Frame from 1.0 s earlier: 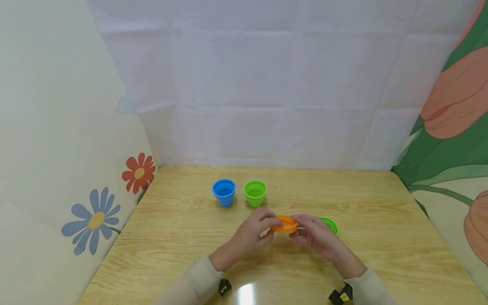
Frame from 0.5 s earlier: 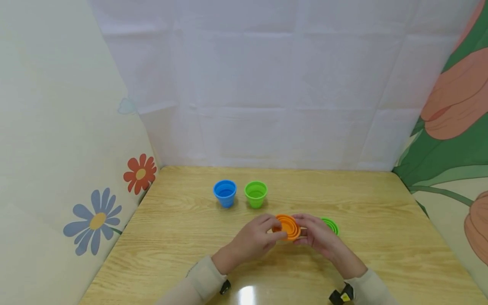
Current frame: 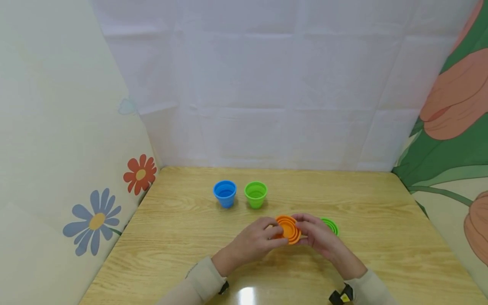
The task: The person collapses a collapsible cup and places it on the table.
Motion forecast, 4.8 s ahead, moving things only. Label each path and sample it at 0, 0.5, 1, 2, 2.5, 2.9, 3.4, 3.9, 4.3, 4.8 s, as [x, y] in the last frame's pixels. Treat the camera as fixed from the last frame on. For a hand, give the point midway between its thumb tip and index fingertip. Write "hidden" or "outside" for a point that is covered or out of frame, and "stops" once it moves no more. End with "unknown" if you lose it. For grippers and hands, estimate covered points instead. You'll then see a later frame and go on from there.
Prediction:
left hand: [268, 238] [265, 236] [261, 226] [262, 222] [263, 222] [263, 223] [263, 224] [263, 224] [263, 225] [253, 222]

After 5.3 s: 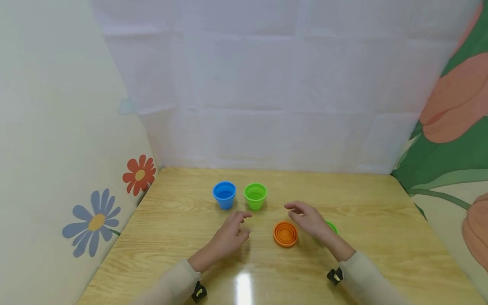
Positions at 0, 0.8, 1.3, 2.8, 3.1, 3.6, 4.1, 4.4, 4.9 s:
green collapsible cup: [255, 197] [255, 197] [257, 197] [264, 216] [262, 225] [266, 227] [268, 229] [269, 230] [274, 231]
left hand: [235, 221] [232, 202] [236, 198] [244, 207] [244, 214] [247, 220] [248, 222] stops
right hand: [270, 208] [254, 195] [249, 197] [253, 206] [253, 214] [257, 218] [260, 220] stops

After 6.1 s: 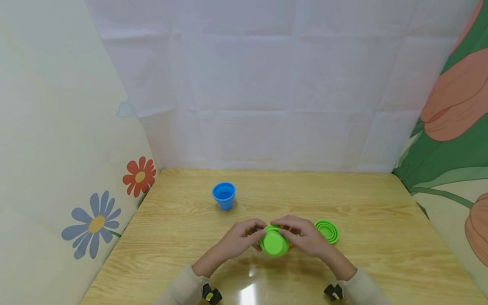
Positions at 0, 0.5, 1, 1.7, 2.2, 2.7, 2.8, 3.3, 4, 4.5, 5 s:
green collapsible cup: [274, 241] [273, 235] [271, 242] [272, 238] [270, 233] [274, 238] [274, 238] stops
left hand: [251, 228] [248, 226] [252, 229] [252, 226] [249, 221] [253, 224] [253, 224] [252, 226] [251, 221] [251, 218] [254, 223]

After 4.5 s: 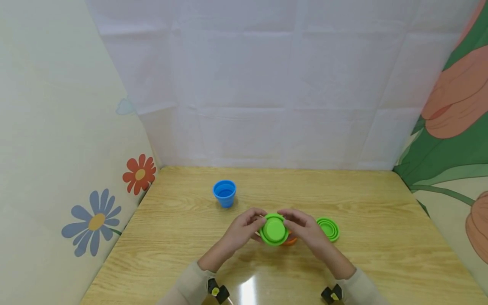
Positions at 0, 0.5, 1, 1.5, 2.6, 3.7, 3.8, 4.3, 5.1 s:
left hand: [252, 216] [254, 221] [256, 226] [255, 227] [255, 222] stops
right hand: [265, 215] [264, 218] [261, 223] [259, 225] [261, 219] [261, 218] [261, 218] [263, 217] [265, 216]

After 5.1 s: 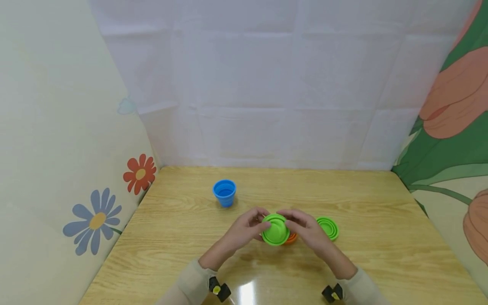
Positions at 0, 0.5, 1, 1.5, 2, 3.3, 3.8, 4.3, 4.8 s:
left hand: [255, 219] [252, 216] [254, 221] [256, 225] [257, 225] [253, 221] [250, 216] [255, 226] [261, 232]

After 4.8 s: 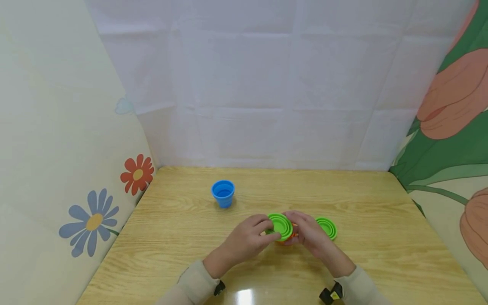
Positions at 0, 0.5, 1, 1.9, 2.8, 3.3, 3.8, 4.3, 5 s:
green collapsible cup: [279, 227] [281, 229] [278, 228] [269, 225] [257, 222] [253, 218] [257, 210] stops
left hand: [260, 233] [262, 237] [255, 234] [240, 218] [233, 217] [230, 212] [233, 205] stops
right hand: [266, 213] [266, 218] [266, 216] [259, 214] [248, 213] [244, 208] [248, 201] [250, 200] [257, 195]

